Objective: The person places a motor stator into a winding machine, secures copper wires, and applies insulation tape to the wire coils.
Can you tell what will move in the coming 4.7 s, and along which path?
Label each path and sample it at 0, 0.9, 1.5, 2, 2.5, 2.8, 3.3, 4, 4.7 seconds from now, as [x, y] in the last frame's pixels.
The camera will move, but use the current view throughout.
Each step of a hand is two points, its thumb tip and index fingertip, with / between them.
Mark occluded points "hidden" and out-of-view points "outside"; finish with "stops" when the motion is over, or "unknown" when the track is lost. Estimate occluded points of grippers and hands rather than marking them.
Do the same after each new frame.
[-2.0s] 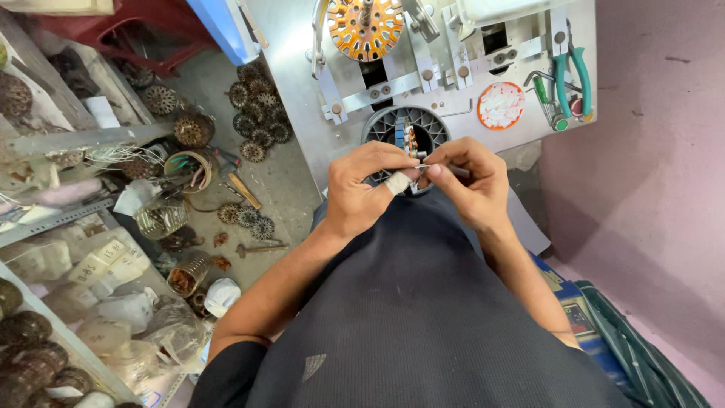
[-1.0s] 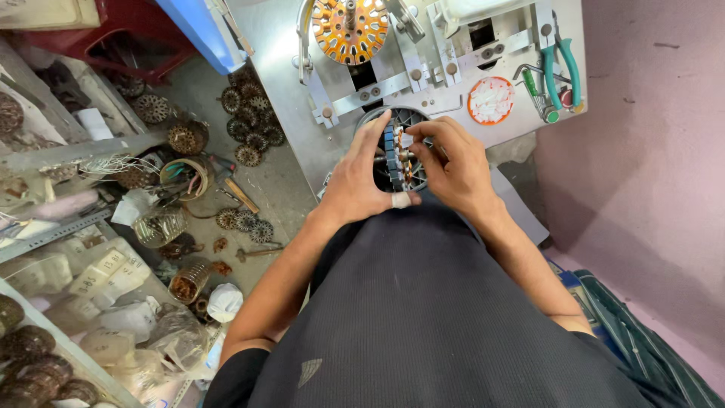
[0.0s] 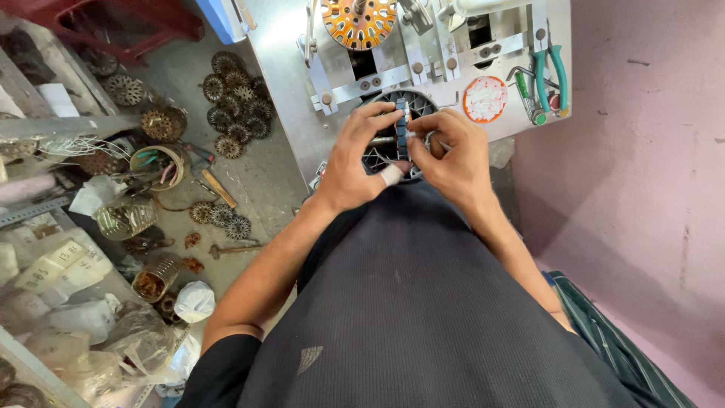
copper-wound stator with blue-grey rim: [402, 136] [404, 128] [403, 130] [403, 130] [403, 130] [406, 140] [406, 142] [406, 137] [419, 138]
small white insulation piece: hidden hidden [420, 159] [425, 150] [412, 154] [420, 120] [417, 126] [413, 134] hidden
left hand: [403, 169]/[391, 114] [424, 176]/[425, 161] [412, 156]/[413, 129] [416, 160]/[415, 148] [406, 160]/[405, 156] [427, 175]/[400, 96] [419, 178]/[402, 105] [393, 141]/[395, 131] [407, 160]/[398, 154]
right hand: [414, 141]/[416, 129] [449, 133]/[425, 100] [426, 159]/[434, 158] [435, 154]/[437, 148] [419, 158]/[422, 143] [426, 126]/[428, 111] [419, 133]/[419, 128] [421, 135]/[421, 130] outside

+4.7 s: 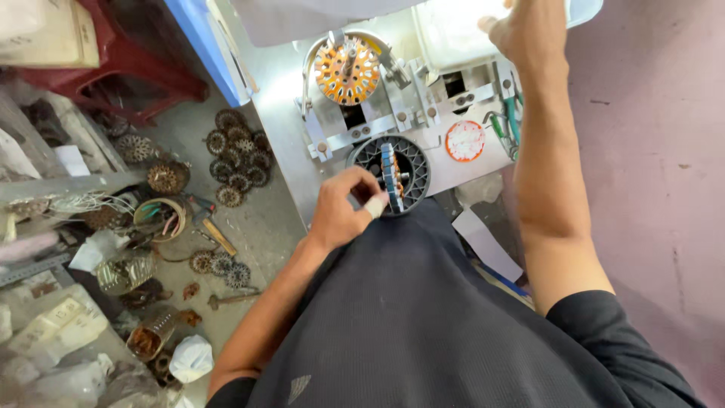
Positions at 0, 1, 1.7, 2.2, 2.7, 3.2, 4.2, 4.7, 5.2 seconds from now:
small white insulation piece: hidden outside [416, 180] [401, 182] [394, 187] [394, 166] [394, 175] hidden hidden
left hand: [387, 198]/[380, 193] [351, 321]/[354, 311] [403, 193]/[422, 185] [387, 180]/[384, 175] [386, 195]/[386, 190] [407, 215]/[377, 140] [374, 185]/[375, 179] [376, 184]/[372, 169] [399, 188]/[399, 178]
right hand: [482, 20]/outside outside [422, 186]/[419, 178] [417, 182]/[414, 172] [397, 191]/[402, 187] [398, 171]/[399, 159] [399, 177]/[403, 170] [398, 181]/[398, 154] [407, 195]/[421, 145]

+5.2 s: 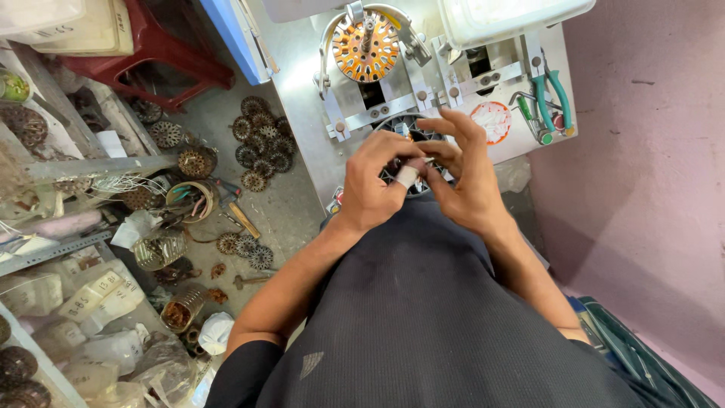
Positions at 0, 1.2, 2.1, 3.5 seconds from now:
copper-wound stator with blue-grey rim: [403, 136] [403, 136] [405, 154] [476, 148]
small white insulation piece: [427, 160] [409, 167] hidden hidden
left hand: [417, 163]/[418, 152] [401, 170]/[406, 163] [415, 189]/[404, 127] [426, 165]/[441, 121]
right hand: [426, 171]/[442, 117] [417, 169]/[419, 158] [415, 154]/[415, 145] [451, 204]/[451, 184]

